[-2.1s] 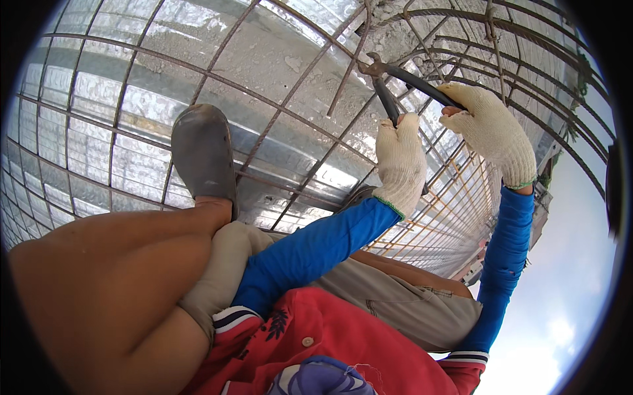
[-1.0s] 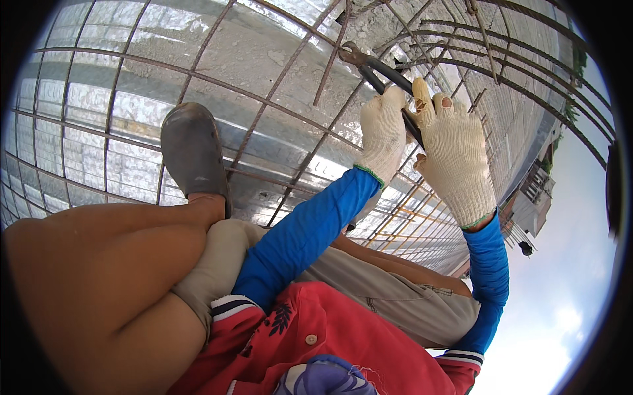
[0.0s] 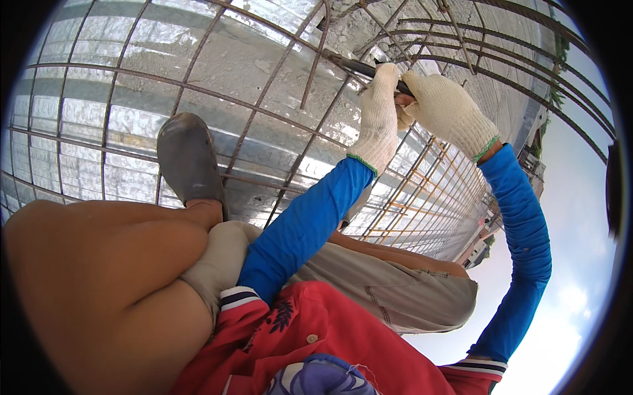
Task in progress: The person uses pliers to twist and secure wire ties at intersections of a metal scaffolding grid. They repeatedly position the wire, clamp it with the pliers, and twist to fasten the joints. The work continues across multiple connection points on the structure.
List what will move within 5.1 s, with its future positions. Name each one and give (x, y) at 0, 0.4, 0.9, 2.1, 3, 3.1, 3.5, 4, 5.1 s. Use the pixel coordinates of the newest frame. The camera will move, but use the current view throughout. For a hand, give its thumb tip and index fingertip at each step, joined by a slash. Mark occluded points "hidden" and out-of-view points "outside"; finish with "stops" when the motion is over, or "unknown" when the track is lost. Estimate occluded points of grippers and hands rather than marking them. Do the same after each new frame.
black-handled pincer pliers: (378, 75) (374, 79) (382, 84) (387, 89) (383, 90) (380, 88) (381, 98) (382, 89) (376, 100)
left hand: (385, 67)/(402, 88) (383, 63)/(390, 79) (375, 55)/(385, 71) (373, 52)/(375, 66) (378, 61)/(377, 72) (374, 59)/(374, 72) (366, 57)/(371, 76) (365, 53)/(371, 66) (359, 52)/(360, 68)
right hand: (408, 101)/(412, 88) (396, 109)/(400, 109) (402, 109)/(408, 80) (479, 149)/(461, 125) (422, 127)/(418, 92) (420, 124)/(416, 97) (405, 144)/(402, 134) (414, 133)/(409, 128) (397, 145)/(389, 140)

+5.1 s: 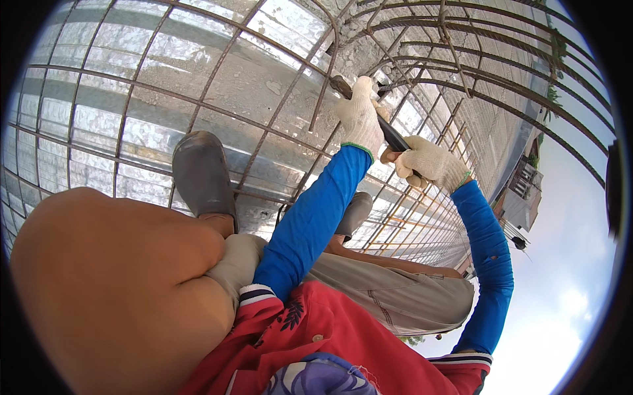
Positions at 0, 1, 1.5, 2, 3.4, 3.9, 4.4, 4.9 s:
right hand: (397, 164)/(389, 159) (389, 168)/(385, 167) (392, 169)/(388, 162) (388, 170)/(383, 170) (389, 166)/(379, 161) (387, 165)/(380, 163) (384, 159)/(393, 142) (381, 161)/(375, 155)

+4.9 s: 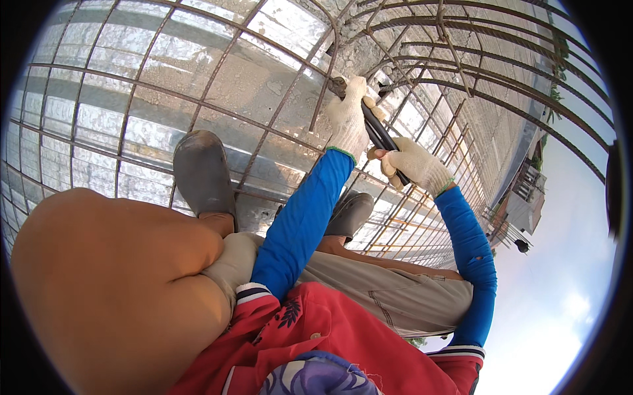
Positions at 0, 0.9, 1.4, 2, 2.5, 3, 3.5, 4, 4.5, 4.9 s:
black-handled pincer pliers: (371, 123) (381, 128) (372, 121) (374, 139) (381, 129) (380, 135) (384, 127) (364, 109) (374, 115) (393, 113)
thin tie wire: hidden hidden hidden (415, 163) (449, 140) (412, 143) (403, 124) (368, 95) (368, 99) (346, 100)
left hand: (360, 78)/(362, 92) (366, 78)/(375, 90) (364, 66)/(360, 75) (368, 82)/(360, 91) (396, 112)/(376, 114) (383, 78)/(386, 87) (398, 91)/(400, 108) (358, 63)/(364, 85) (357, 66)/(363, 81) (348, 72)/(341, 80)
right hand: (382, 161)/(377, 156) (399, 173)/(386, 158) (399, 177)/(390, 159) (420, 186)/(411, 164) (447, 163)/(447, 144) (423, 175)/(418, 153) (401, 170)/(403, 136) (376, 140)/(379, 108) (377, 129)/(367, 109) (350, 136)/(354, 111)

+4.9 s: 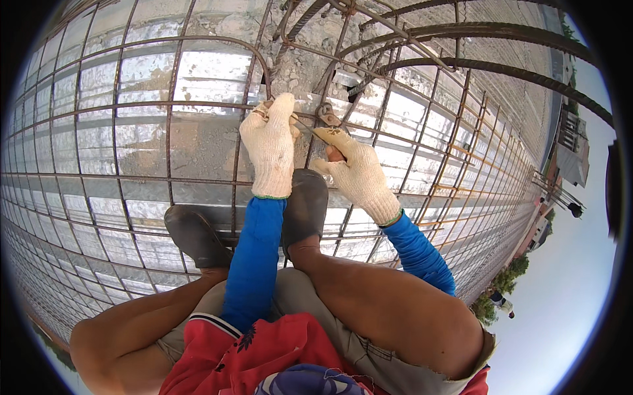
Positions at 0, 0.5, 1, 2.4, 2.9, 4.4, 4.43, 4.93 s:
thin tie wire: (305, 126) (333, 73) (313, 66) (278, 77) (274, 79) (266, 90) (266, 91) (259, 84)
left hand: (292, 97)/(291, 106) (252, 80)/(244, 68) (257, 75)/(248, 56) (264, 79)/(255, 79) (262, 80)/(255, 78) (263, 91)/(269, 80) (264, 91)/(270, 80) (263, 83)/(261, 76)
right hand: (322, 163)/(321, 133) (341, 97)/(337, 75) (328, 86)/(318, 66) (288, 96)/(293, 78) (278, 95)/(288, 85) (269, 118)/(272, 98) (273, 115)/(274, 96) (272, 79)/(271, 71)

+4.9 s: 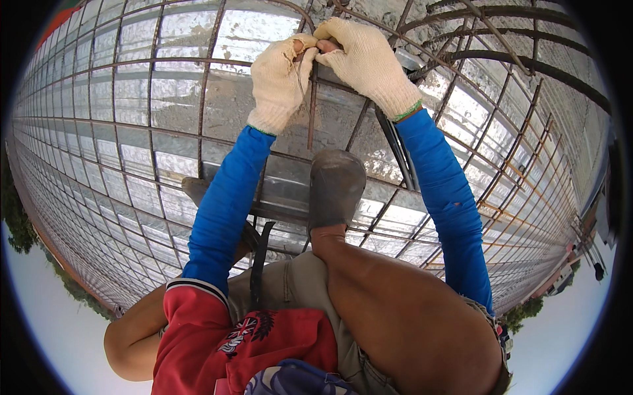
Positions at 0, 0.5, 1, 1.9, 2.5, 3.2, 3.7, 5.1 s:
black-handled pincer pliers: (393, 136) (393, 136) (393, 136) hidden hidden (402, 142) (513, 173) (380, 86)
thin tie wire: (308, 51) (313, 51) (326, 50) (321, 37) (318, 51) (319, 43) stops
left hand: (312, 51)/(310, 42) (313, 50)/(312, 41) (325, 65)/(325, 52) (400, 169)/(412, 133) (357, 128)/(348, 109) (406, 103)/(398, 105) (405, 100)/(397, 100) (409, 87)/(409, 92)
right hand: (321, 47)/(321, 39) (323, 52)/(331, 42) (327, 54)/(334, 49) (315, 48)/(330, 65) (331, 58)/(327, 61) (397, 161)/(416, 146) (507, 191)/(519, 188) (407, 128)/(408, 99)

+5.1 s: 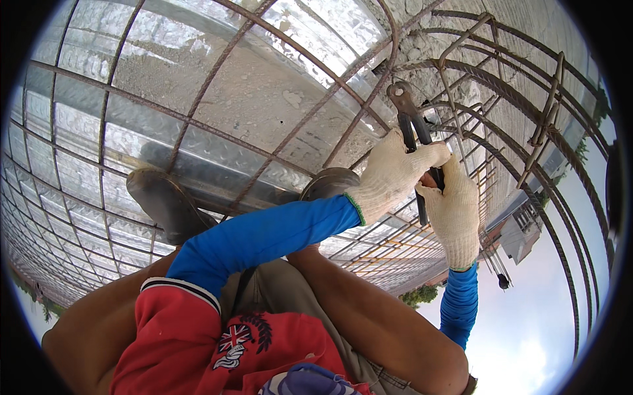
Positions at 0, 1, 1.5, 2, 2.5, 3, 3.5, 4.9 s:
black-handled pincer pliers: (414, 136) (416, 130) (417, 134) (419, 132) (422, 119) (420, 131) (407, 135) (420, 136)
left hand: (442, 154)/(432, 150) (443, 147)/(437, 149) (442, 146)/(427, 154) (400, 131)/(389, 108) (419, 152)/(418, 157) (414, 199)/(405, 201) (394, 198)/(394, 194) (438, 126)/(422, 131)
right hand: (420, 178)/(430, 157) (427, 171)/(436, 157) (411, 191)/(428, 169) (416, 192)/(429, 158) (435, 169)/(451, 156) (423, 181)/(422, 184) (400, 177)/(400, 184) (419, 190)/(420, 187)

